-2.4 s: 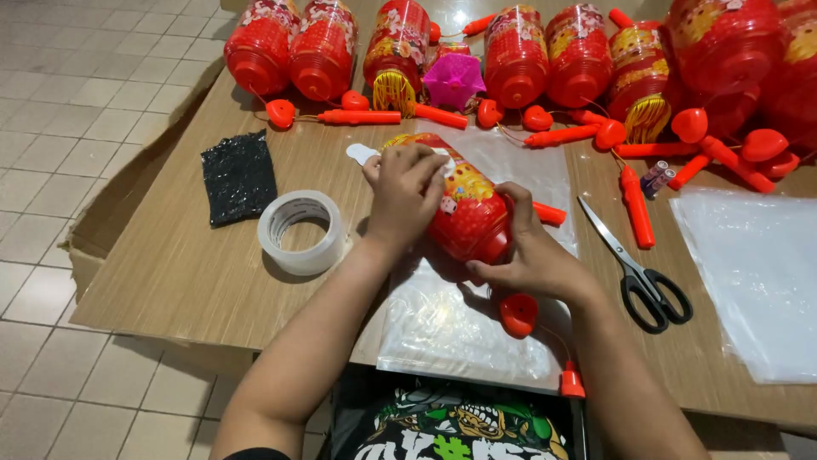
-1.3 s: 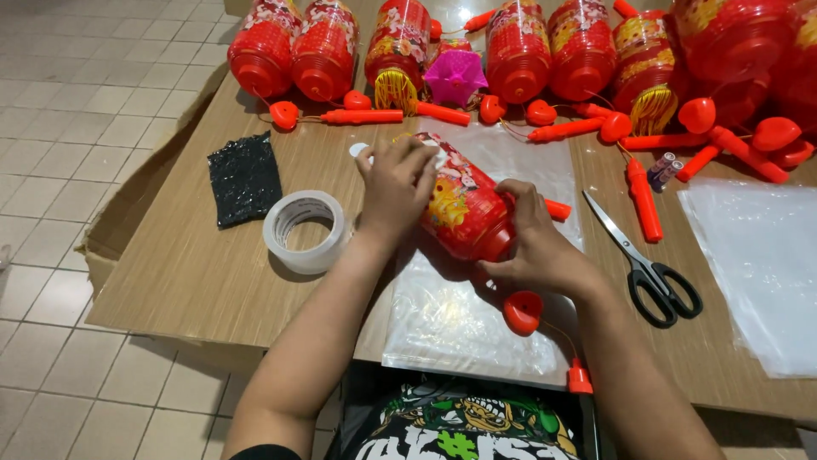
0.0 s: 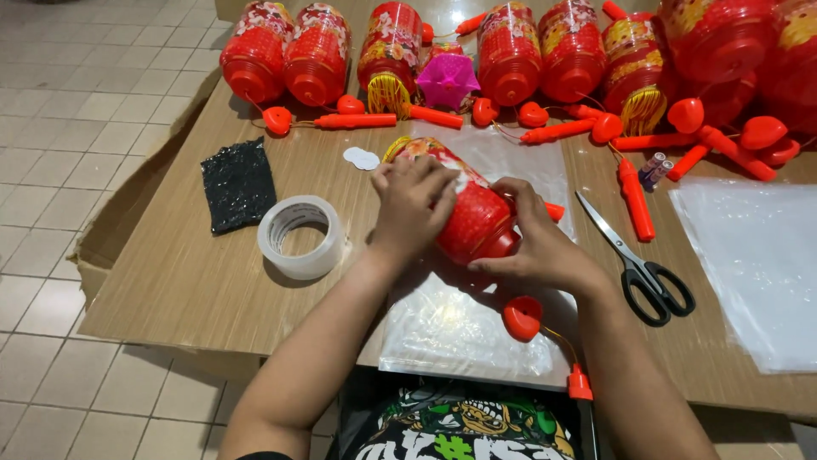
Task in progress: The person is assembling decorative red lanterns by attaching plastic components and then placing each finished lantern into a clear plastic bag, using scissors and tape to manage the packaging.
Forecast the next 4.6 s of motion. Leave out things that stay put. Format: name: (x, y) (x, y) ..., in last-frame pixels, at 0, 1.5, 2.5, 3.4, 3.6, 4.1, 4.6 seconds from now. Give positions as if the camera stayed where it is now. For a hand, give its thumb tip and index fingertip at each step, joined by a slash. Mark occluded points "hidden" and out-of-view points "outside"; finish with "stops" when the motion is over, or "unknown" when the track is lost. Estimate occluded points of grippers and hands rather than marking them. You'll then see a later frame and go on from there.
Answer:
red floral lantern with yellow tassel: (462, 207) (456, 208) (470, 224) (494, 188) (504, 174) (504, 171) (513, 167)
crumpled white tissue: (453, 172) (432, 159) (430, 162) (438, 148) (445, 165) (476, 193) (466, 179)
left hand: (452, 186)/(456, 178) (429, 169)/(433, 160) (423, 162)/(431, 157) (431, 161)/(440, 144) (451, 188)/(457, 168) (482, 227)/(489, 205) (467, 205)/(476, 187)
right hand: (469, 270)/(494, 188) (474, 276)/(488, 191) (477, 223)/(499, 197) (483, 242)/(532, 145) (477, 239)/(543, 136) (476, 231)/(544, 142) (484, 236)/(551, 138)

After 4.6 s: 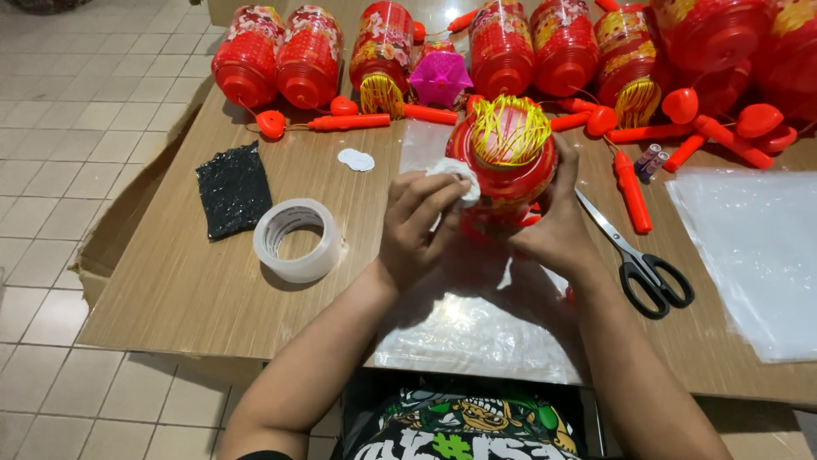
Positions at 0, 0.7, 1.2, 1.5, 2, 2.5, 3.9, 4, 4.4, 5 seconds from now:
red floral lantern with yellow tassel: (503, 164) (482, 179) (478, 173) (484, 206) (482, 170) (473, 191) (476, 185) (488, 176) (485, 172) (583, 137)
crumpled white tissue: (456, 178) (434, 156) (479, 206) (494, 179) (490, 223) (449, 150) (439, 136) (440, 145) (440, 136) (458, 162)
left hand: (458, 204)/(465, 185) (427, 170)/(436, 154) (483, 236)/(501, 217) (488, 182)/(493, 172) (497, 258)/(505, 245) (448, 170)/(457, 165) (439, 157)/(447, 147) (443, 173)/(451, 161) (446, 156)/(452, 141) (454, 183)/(461, 171)
right hand: (477, 234)/(540, 133) (475, 245)/(522, 139) (477, 239)/(523, 142) (471, 246)/(488, 165) (482, 233)/(527, 137) (466, 241)/(505, 152) (485, 246)/(509, 145) (483, 231)/(524, 135) (479, 232)/(529, 134) (629, 133)/(602, 118)

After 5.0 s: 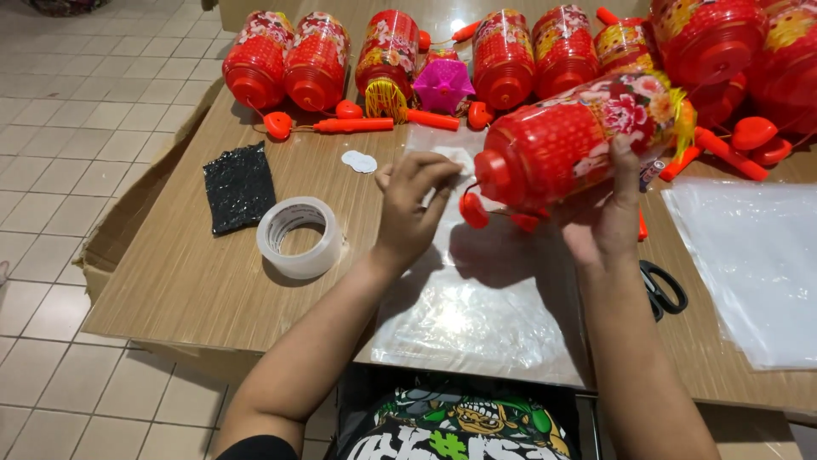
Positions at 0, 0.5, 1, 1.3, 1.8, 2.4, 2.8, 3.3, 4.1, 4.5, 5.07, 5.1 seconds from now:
red floral lantern with yellow tassel: (577, 141) (545, 155) (551, 154) (539, 151) (537, 155) (548, 151) (548, 152) (513, 176) (478, 226) (549, 161) (563, 159) (553, 165)
crumpled white tissue: (457, 162) (458, 168) (452, 165) (473, 180) (475, 185) (465, 177) (446, 202) (464, 191) (439, 167) (410, 180) (369, 199) (367, 200)
left hand: (453, 183)/(460, 171) (465, 191)/(475, 182) (457, 187)/(463, 181) (476, 208)/(487, 198) (482, 213)/(486, 198) (469, 201)/(475, 187) (449, 182)/(456, 182) (466, 199)/(466, 192) (441, 180)/(444, 173) (420, 162)/(425, 159) (431, 175)/(420, 167) (440, 170)/(432, 163)
right hand: (620, 136)/(596, 123) (608, 137)/(552, 136) (609, 131)/(551, 131) (598, 138)/(544, 143) (582, 145)/(549, 155) (580, 141)/(553, 132) (584, 139)/(563, 129) (544, 165)/(505, 152) (483, 196)/(460, 207) (608, 127)/(548, 117) (630, 132)/(579, 113) (619, 124)/(561, 117)

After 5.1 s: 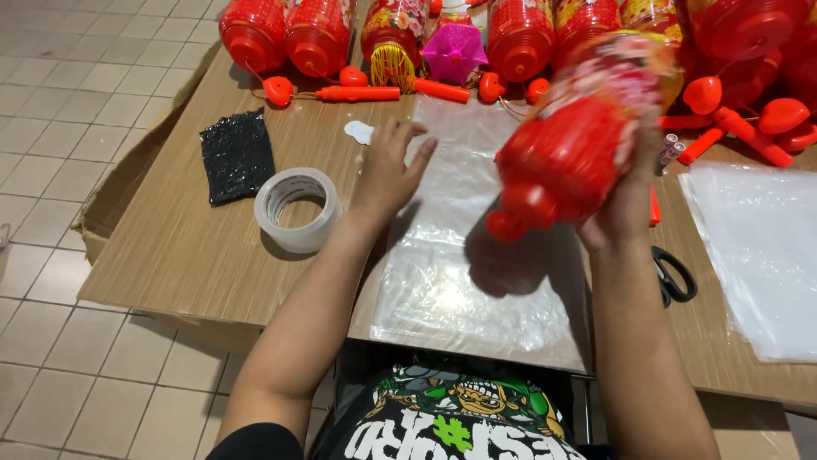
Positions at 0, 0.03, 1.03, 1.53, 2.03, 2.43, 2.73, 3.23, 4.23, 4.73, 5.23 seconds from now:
red floral lantern with yellow tassel: (581, 134) (571, 140) (460, 144) (418, 116) (426, 114) (453, 141) (455, 143) (412, 101) stops
red plastic handle tube: hidden hidden (531, 178) (523, 165) (524, 181) (600, 159) (558, 179) (526, 187) (559, 159) (538, 156) (507, 172)
left hand: (436, 149)/(425, 141) (446, 144)/(438, 136) (430, 127)/(463, 132) (369, 91)/(419, 91) (382, 98)/(425, 102) (461, 118)/(440, 136) (454, 134)/(431, 116) (491, 197)/(486, 151) (478, 182)/(486, 162) (456, 160)/(471, 145) (467, 169)/(466, 144)
right hand: (661, 105)/(601, 84) (649, 95)/(581, 88) (523, 189)/(531, 173) (512, 182)/(510, 170) (511, 203)/(507, 177) (568, 136)/(558, 139) (517, 169)/(515, 154) (509, 166)/(487, 159) (577, 130)/(551, 151) (547, 147)/(537, 142) (506, 187)/(513, 166)

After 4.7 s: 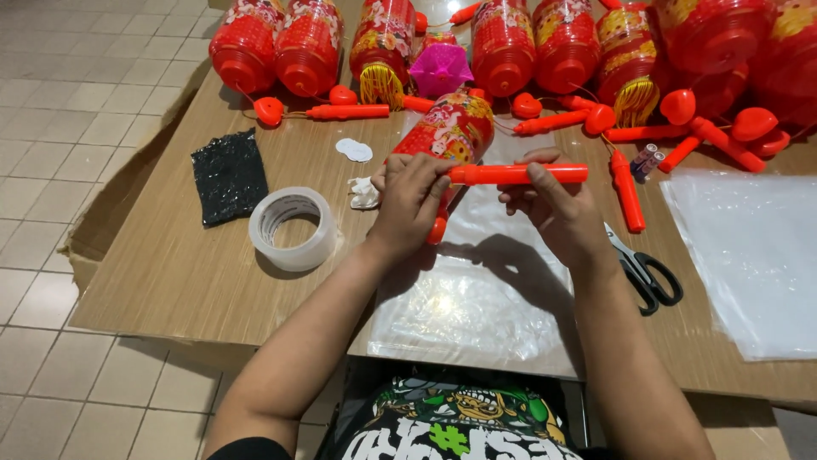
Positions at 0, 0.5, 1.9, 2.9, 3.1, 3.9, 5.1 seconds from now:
red plastic handle tube: (526, 174) (496, 189) (486, 206) (490, 210) (489, 210) (489, 206) (479, 203)
left hand: (447, 179)/(461, 164) (458, 187)/(457, 163) (457, 208)/(456, 187) (467, 209)/(467, 185) (468, 205)/(461, 188) (470, 203)/(469, 183) (463, 193)/(450, 190)
right hand: (534, 165)/(524, 160) (497, 203)/(502, 183) (508, 195)/(502, 224) (495, 203)/(491, 216) (492, 205)/(487, 208) (499, 176)/(499, 224) (498, 177)/(500, 219)

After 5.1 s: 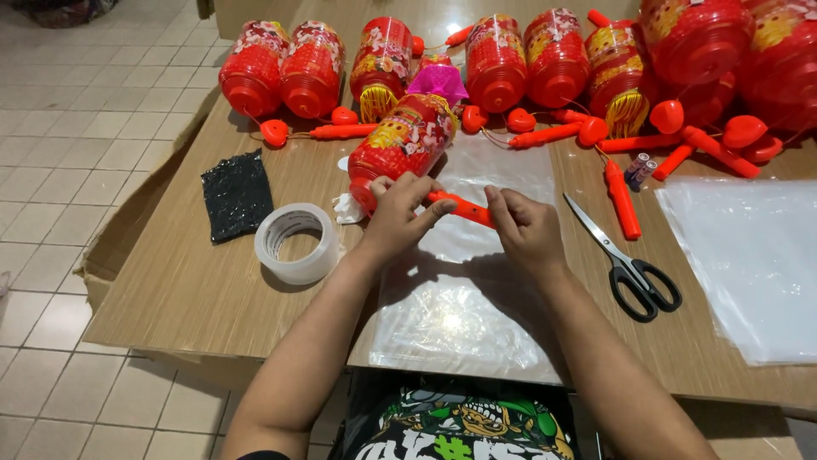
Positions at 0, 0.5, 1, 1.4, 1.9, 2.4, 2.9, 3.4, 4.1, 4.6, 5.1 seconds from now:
red floral lantern with yellow tassel: (403, 144) (403, 144) (451, 174) (460, 197) (444, 195) (448, 205) (478, 178) (537, 152) (644, 121) (711, 122) (653, 109)
red plastic handle tube: (472, 212) (491, 212) (620, 172) (639, 173) (535, 181) (503, 195) (532, 180) (594, 144) hidden hidden (691, 148)
clear plastic bag: (470, 256) (470, 256) (470, 256) (470, 256) (470, 256) (470, 256) (470, 256) (470, 256) (494, 231) (496, 188) (498, 156)
left hand: (455, 204)/(444, 201) (436, 205)/(439, 181) (443, 230)/(437, 150) (460, 237)/(444, 165) (438, 214)/(424, 151) (425, 169)/(424, 148) (416, 167)/(408, 153) (464, 379)/(491, 339) (437, 287)/(453, 281) unknown
right hand: (489, 187)/(493, 227) (481, 227)/(495, 232) (610, 191)/(585, 185) (654, 192)/(556, 140) (511, 189)/(505, 182) (461, 236)/(479, 175) (492, 195)/(497, 167) (578, 161)/(548, 135) (684, 145)/(629, 103) (774, 133)/(741, 62) (657, 130)/(681, 104)

